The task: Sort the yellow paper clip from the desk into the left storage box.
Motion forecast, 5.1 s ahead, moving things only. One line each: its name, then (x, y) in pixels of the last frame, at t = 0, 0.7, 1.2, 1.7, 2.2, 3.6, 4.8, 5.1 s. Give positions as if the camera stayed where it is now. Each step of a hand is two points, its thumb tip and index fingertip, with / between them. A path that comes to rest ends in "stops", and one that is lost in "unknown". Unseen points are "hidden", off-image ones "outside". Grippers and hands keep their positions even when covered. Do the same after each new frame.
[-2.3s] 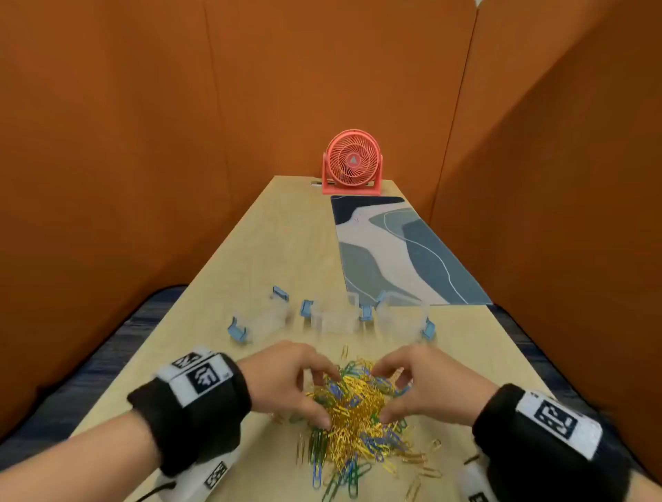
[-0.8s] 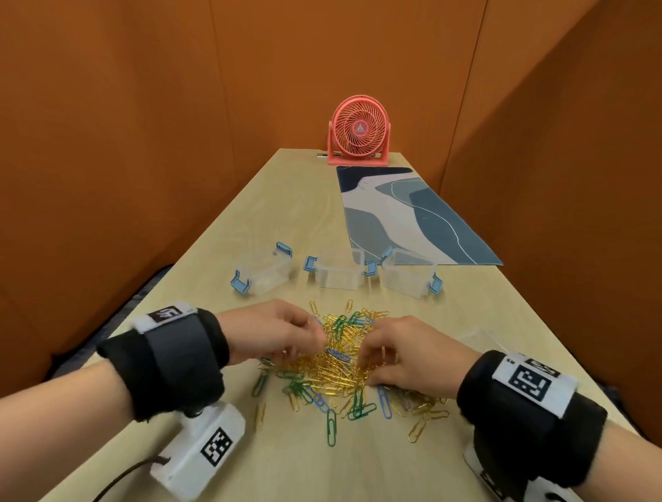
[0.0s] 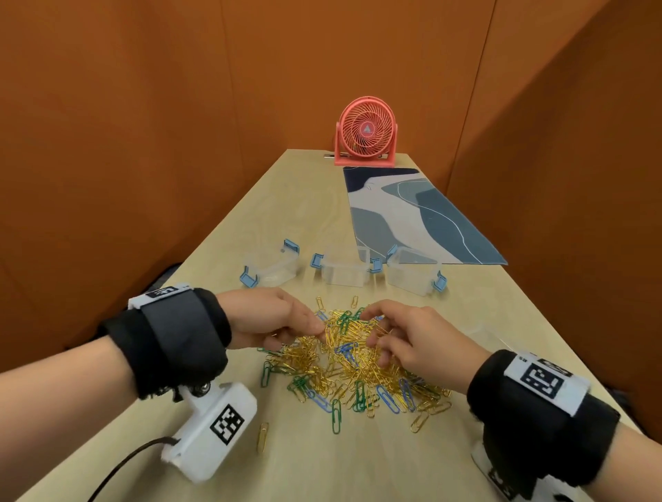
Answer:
bunch of yellow paper clips: hidden (313, 345) (318, 346) (323, 347) (330, 348) (338, 357) (319, 331) (273, 240)
left hand: (323, 330)/(327, 342) (337, 318)/(334, 333) (276, 402)/(292, 383) (296, 430)/(285, 427) (349, 319)/(360, 336) (355, 322)/(362, 344) (339, 308)/(342, 321) (275, 210)/(287, 229)
right hand: (380, 332)/(356, 321) (331, 329)/(328, 311) (373, 369)/(366, 364) (372, 353)/(367, 350) (337, 333)/(335, 323) (348, 339)/(340, 333) (361, 327)/(358, 308) (414, 399)/(401, 346)

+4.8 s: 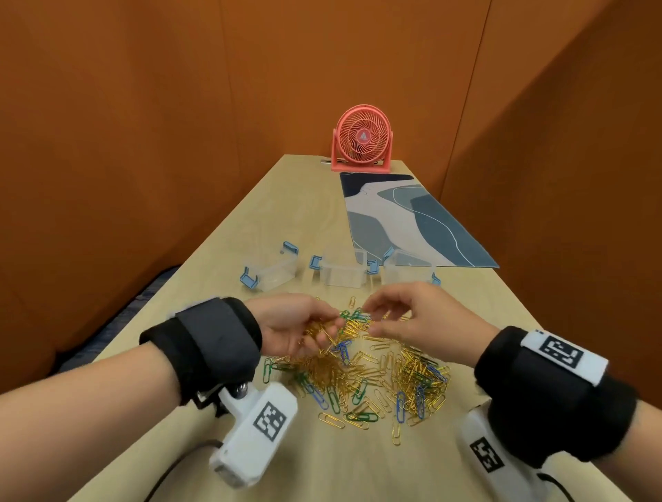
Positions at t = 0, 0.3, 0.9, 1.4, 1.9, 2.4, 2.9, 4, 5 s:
bunch of yellow paper clips: (320, 332) (274, 245) (274, 264) (275, 280) stops
left hand: (338, 311)/(341, 323) (276, 215)/(288, 234) (293, 261)/(295, 266) (332, 345)/(321, 303) (314, 357)/(320, 339) (336, 395)/(353, 364) (334, 350)/(334, 344) (297, 267)/(303, 273) (329, 375)/(329, 337)
right hand: (360, 328)/(357, 310) (410, 398)/(397, 348) (378, 388)/(370, 363) (373, 337)/(364, 337) (369, 335)/(363, 341) (360, 393)/(350, 356) (367, 361)/(362, 356) (397, 391)/(393, 347) (354, 388)/(353, 344)

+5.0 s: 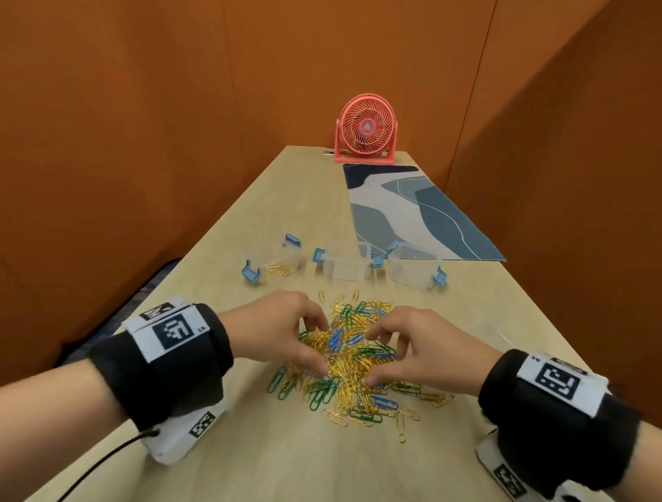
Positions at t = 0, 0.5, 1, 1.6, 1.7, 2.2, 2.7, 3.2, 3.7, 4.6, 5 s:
bunch of yellow paper clips: hidden hidden hidden (280, 312) (270, 316) (269, 316) (268, 317) (267, 318) (265, 316) (261, 313) (275, 318)
left hand: (332, 366)/(332, 327) (314, 324)/(311, 327) (312, 350)/(310, 332) (296, 301)/(295, 312) (282, 300)/(287, 311) (254, 387)/(254, 374) (302, 348)/(293, 332) (286, 311)/(282, 314) (261, 346)/(271, 319) (273, 301)/(269, 310) (335, 341)/(306, 335)
right hand: (357, 378)/(357, 334) (366, 345)/(362, 351) (357, 398)/(329, 363) (370, 329)/(364, 326) (377, 335)/(359, 331) (350, 408)/(333, 369) (350, 391)/(336, 354) (359, 340)/(360, 338) (363, 344)/(353, 334) (343, 350)/(349, 351) (349, 375)/(346, 320)

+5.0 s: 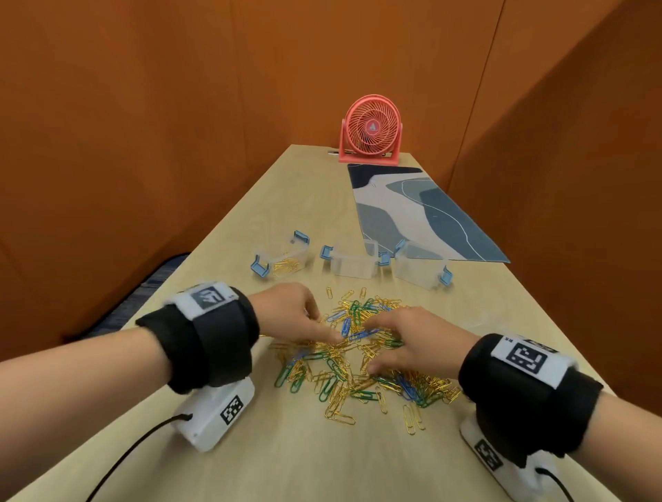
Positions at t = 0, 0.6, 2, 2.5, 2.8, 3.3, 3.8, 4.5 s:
bunch of yellow paper clips: (288, 312) (310, 320) hidden (324, 318) (329, 329) (360, 330) (309, 266) (294, 262)
left hand: (345, 336)/(316, 330) (322, 309)/(317, 322) (362, 375)/(361, 366) (338, 302)/(328, 306) (347, 311)/(354, 324) (363, 293)/(387, 327) (322, 253)/(328, 266) (300, 268)/(295, 275)
right hand: (359, 368)/(355, 316) (372, 340)/(377, 343) (398, 364)/(389, 347) (409, 360)/(391, 337) (402, 356)/(400, 351) (367, 305)/(369, 306) (386, 294)/(364, 278) (430, 391)/(412, 330)

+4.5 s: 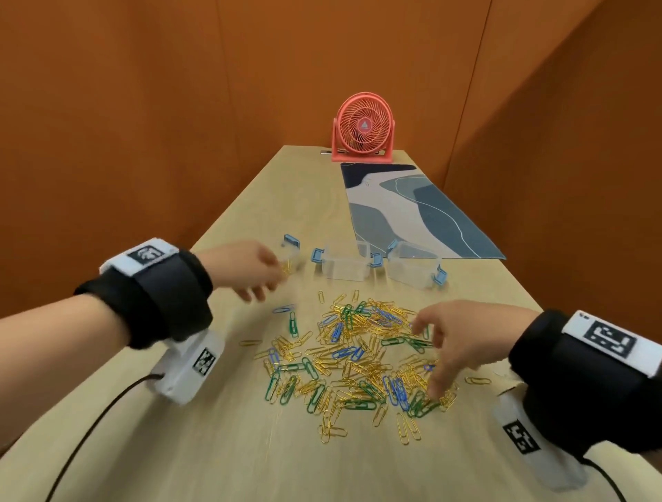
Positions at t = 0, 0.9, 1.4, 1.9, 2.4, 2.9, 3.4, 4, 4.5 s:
pile of mixed paper clips: (355, 362) (358, 363) (370, 359) (352, 359) (338, 376) stops
bunch of yellow paper clips: hidden hidden hidden hidden hidden (331, 310) (295, 324) hidden hidden
left hand: (288, 273)/(284, 280) (324, 312)/(327, 302) (360, 370)/(369, 312) (329, 348)/(333, 341) (366, 339)/(365, 311) (333, 312)/(333, 310) (317, 310)/(322, 317) (323, 400)/(346, 358) (327, 339)/(324, 340)
right hand: (423, 398)/(405, 334) (400, 351)/(395, 324) (405, 404)/(397, 365) (378, 372)/(366, 354) (365, 396)/(358, 336) (374, 343)/(365, 338) (342, 392)/(332, 358) (336, 394)/(330, 350) (351, 355)/(349, 360)

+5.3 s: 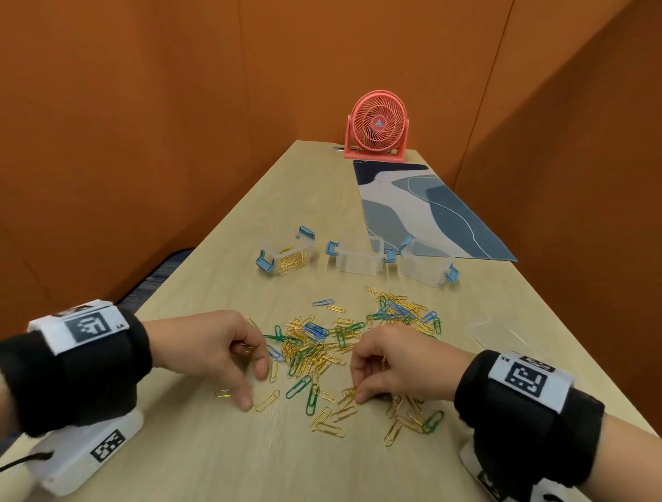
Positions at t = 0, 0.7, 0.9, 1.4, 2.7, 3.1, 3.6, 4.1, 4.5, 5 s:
pile of mixed paper clips: (341, 357) (341, 357) (341, 357) (341, 357) (341, 357) (357, 357) (388, 357) (388, 364) stops
left hand: (258, 413)/(266, 380) (338, 363)/(346, 353) (344, 335)/(336, 341) (383, 305)/(404, 338) (179, 411)/(183, 373) (305, 339)/(300, 324) (402, 374)/(414, 340) (372, 358)/(376, 354) (363, 308)/(373, 322) (406, 392)/(404, 347)
right hand: (348, 397)/(353, 387) (410, 332)/(402, 334) (408, 328)/(403, 330) (372, 319)/(368, 306) (437, 438)/(425, 358) (399, 364)/(394, 357) (393, 368)/(384, 331) (391, 375)/(380, 352) (402, 339)/(400, 346) (387, 379)/(398, 343)

